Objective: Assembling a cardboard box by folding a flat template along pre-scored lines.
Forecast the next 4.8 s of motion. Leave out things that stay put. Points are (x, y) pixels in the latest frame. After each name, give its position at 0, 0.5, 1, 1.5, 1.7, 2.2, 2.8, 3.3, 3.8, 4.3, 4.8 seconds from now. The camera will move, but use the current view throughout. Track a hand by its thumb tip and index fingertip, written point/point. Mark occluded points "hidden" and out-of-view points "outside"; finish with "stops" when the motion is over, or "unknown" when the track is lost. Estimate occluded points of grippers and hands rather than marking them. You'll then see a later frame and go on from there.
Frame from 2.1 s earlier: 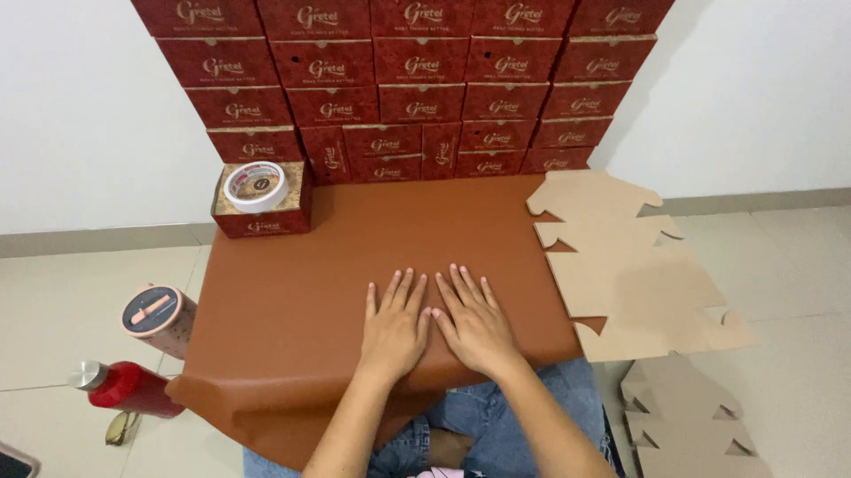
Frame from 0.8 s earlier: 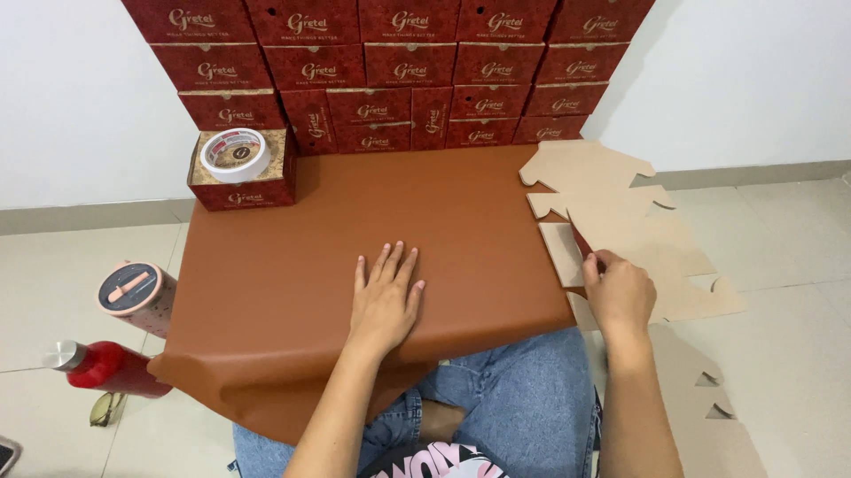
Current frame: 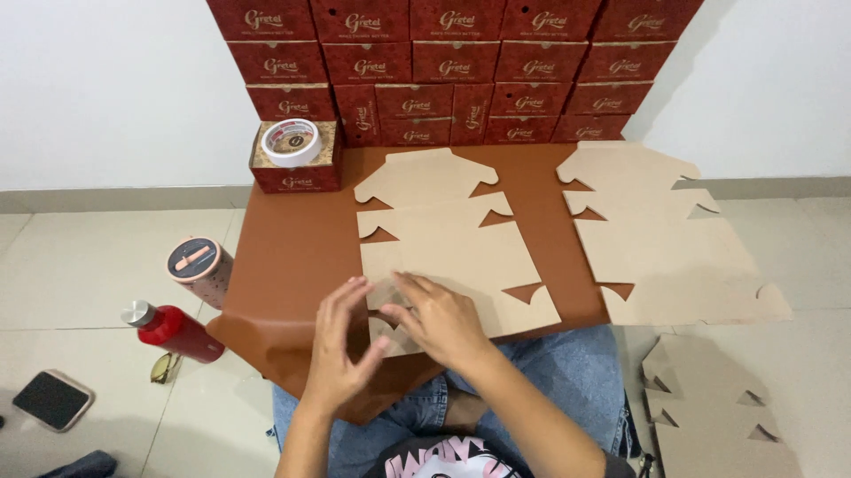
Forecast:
red and tan cardboard box template: (445, 252) (437, 250) (433, 241) (436, 237) (434, 241) (439, 260) (441, 260) (440, 256) (438, 259) (444, 220) (441, 275)
left hand: (391, 340)/(371, 286) (394, 327)/(402, 319) (390, 291)/(379, 277) (378, 287)/(381, 280) (378, 285)/(382, 277) (361, 346)/(379, 303) (367, 272)/(354, 273) (374, 275)/(376, 246) (378, 271)/(361, 237) (386, 232)/(373, 199) (380, 313)/(387, 281)
right hand: (385, 307)/(396, 273) (514, 322)/(490, 309) (495, 282)/(490, 260) (373, 332)/(385, 284) (444, 313)/(452, 267) (500, 342)/(496, 281) (511, 265)/(528, 241) (407, 294)/(415, 253) (484, 256)/(498, 221) (503, 226)/(504, 190) (532, 304)/(489, 287)

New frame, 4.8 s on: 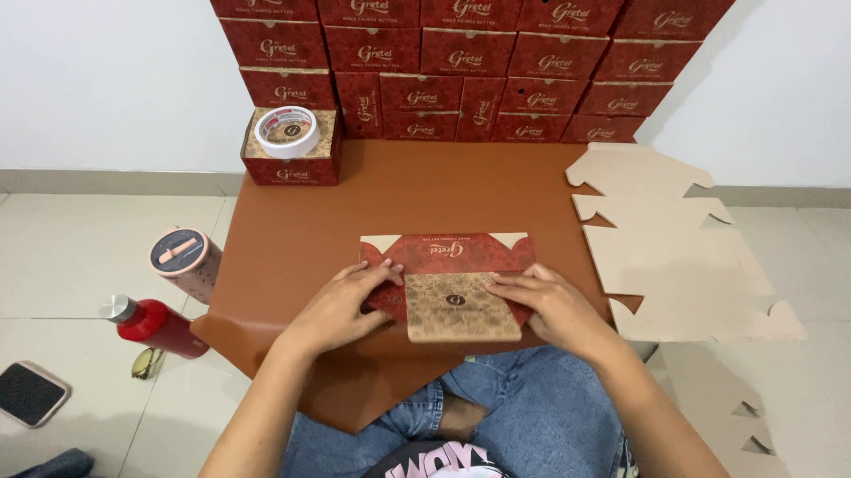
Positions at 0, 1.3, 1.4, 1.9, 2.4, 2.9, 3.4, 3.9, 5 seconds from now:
red and tan cardboard box template: (449, 281) (442, 264) (444, 262) (444, 265) (446, 265) (450, 267) (406, 276) (412, 280) (452, 280)
left hand: (384, 317)/(392, 284) (382, 244)/(389, 190) (389, 239)/(407, 185) (402, 235)/(413, 221) (401, 238)/(400, 227) (402, 216)/(397, 214) (284, 284)/(275, 286) (274, 288)/(270, 297) (405, 304)/(379, 245)
right hand: (540, 312)/(496, 292) (480, 243)/(473, 213) (481, 243)/(471, 203) (473, 241)/(460, 213) (460, 250)/(442, 217) (474, 318)/(465, 303) (491, 275)/(485, 264) (505, 297)/(507, 281) (409, 334)/(402, 312)

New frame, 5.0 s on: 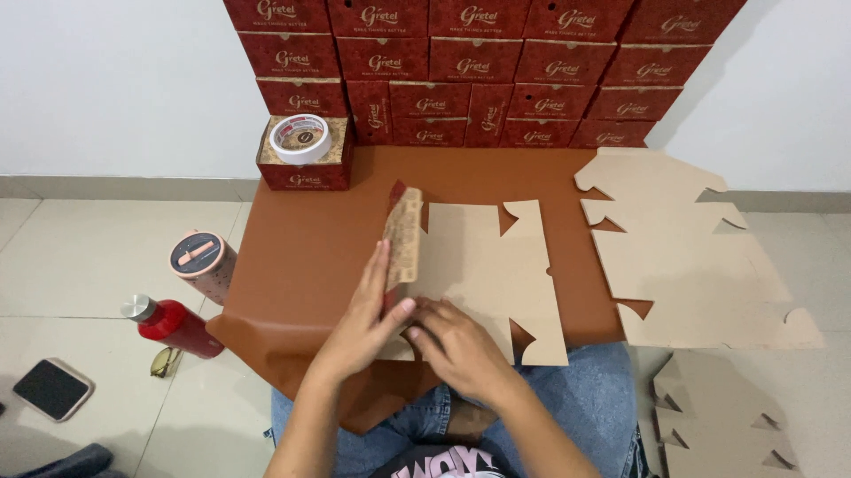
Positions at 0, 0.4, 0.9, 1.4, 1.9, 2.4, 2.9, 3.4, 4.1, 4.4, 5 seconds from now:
red and tan cardboard box template: (459, 279) (469, 280) (467, 279) (466, 278) (456, 277) (424, 273) (427, 269) (427, 267) (418, 253) (423, 259) (417, 252)
left hand: (411, 302)/(387, 244) (450, 321)/(415, 272) (426, 238)/(401, 208) (430, 344)/(402, 294) (430, 331)/(393, 266) (305, 301)/(301, 313) (474, 332)/(487, 306) (461, 354)/(484, 305) (426, 279)/(440, 277) (416, 284)/(438, 285) (379, 283)/(386, 262)
right hand: (415, 332)/(409, 310) (478, 308)/(470, 261) (441, 316)/(444, 280) (446, 315)/(446, 279) (434, 309)/(438, 272) (525, 368)/(527, 313) (535, 297)/(546, 255) (537, 325)/(529, 300) (484, 336)/(489, 293) (423, 336)/(422, 298) (428, 336)/(418, 300)

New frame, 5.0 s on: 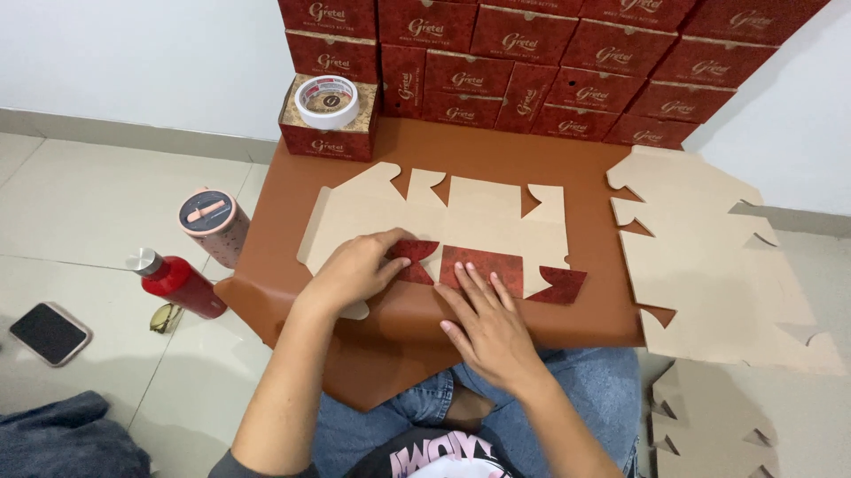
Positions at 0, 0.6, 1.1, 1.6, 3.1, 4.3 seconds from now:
red and tan cardboard box template: (441, 236) (444, 231) (441, 230) (443, 230) (521, 275) (443, 254)
left hand: (400, 264)/(408, 243) (369, 305)/(384, 261) (344, 250)/(353, 227) (330, 250)/(340, 237) (491, 401)/(508, 360) (485, 316)/(496, 289)
right hand: (443, 323)/(437, 285) (405, 306)/(393, 272) (398, 310)/(384, 275) (326, 293)/(326, 267) (681, 260)/(663, 248) (551, 307)/(558, 272)

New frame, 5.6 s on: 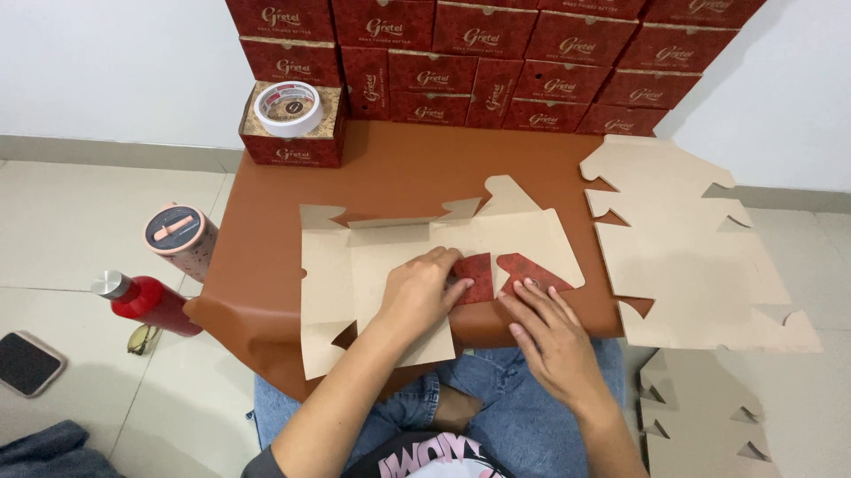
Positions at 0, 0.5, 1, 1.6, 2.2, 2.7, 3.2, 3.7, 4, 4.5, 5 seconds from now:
red and tan cardboard box template: (432, 262) (434, 259) (431, 256) (431, 249) (429, 250) (442, 232) (446, 231) (439, 234) (417, 280) (436, 258) (455, 240)
left hand: (462, 283)/(453, 268) (433, 334)/(432, 283) (360, 299)/(358, 281) (308, 307)/(345, 292) (299, 383)/(315, 323) (327, 280)/(320, 254) (297, 259)/(309, 233) (255, 255)/(240, 220) (246, 267)/(264, 236) (407, 277)/(437, 247) (488, 272)/(479, 274)
right hand: (513, 325)/(501, 295) (472, 331)/(466, 295) (460, 334)/(450, 299) (376, 336)/(362, 300) (399, 307)/(388, 289) (382, 308)/(364, 279) (324, 303)/(311, 279) (325, 314)/(307, 312) (403, 404)/(387, 426) (571, 313)/(558, 322) (558, 335)/(563, 309)

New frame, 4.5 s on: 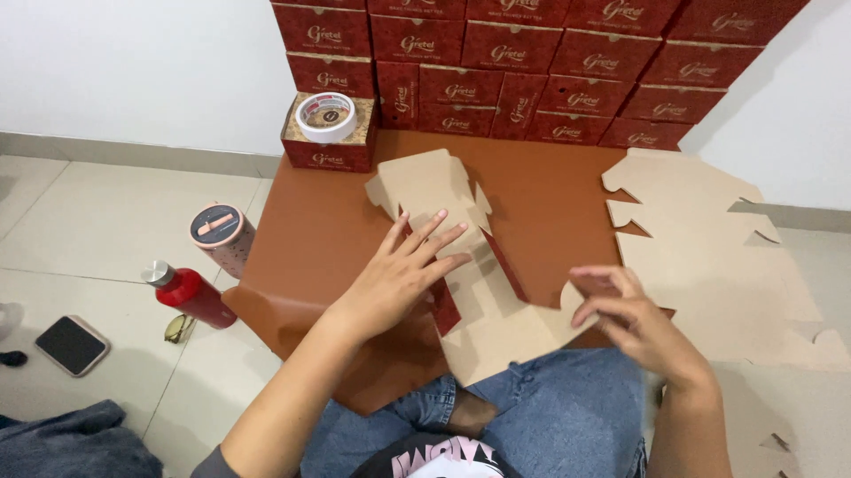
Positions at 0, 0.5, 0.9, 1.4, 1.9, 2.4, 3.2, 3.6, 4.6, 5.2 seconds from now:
red and tan cardboard box template: (463, 266) (481, 249) (474, 248) (460, 246) (487, 245) (482, 229) stops
left hand: (434, 281)/(464, 254) (513, 280)/(503, 283) (513, 288)/(513, 292) (510, 284)/(517, 292) (481, 299)/(485, 309) (477, 334)/(479, 298) (452, 300)/(444, 299) (462, 288)/(456, 262) (457, 284)/(448, 288) (460, 286)/(451, 289)
right hand: (594, 326)/(581, 334) (580, 347)/(586, 322) (568, 323)/(567, 307) (549, 320)/(537, 304) (615, 291)/(593, 285) (523, 276)/(496, 251) (495, 280)/(489, 284) (493, 279)/(483, 275) (520, 263)/(518, 261) (498, 275)/(483, 272)

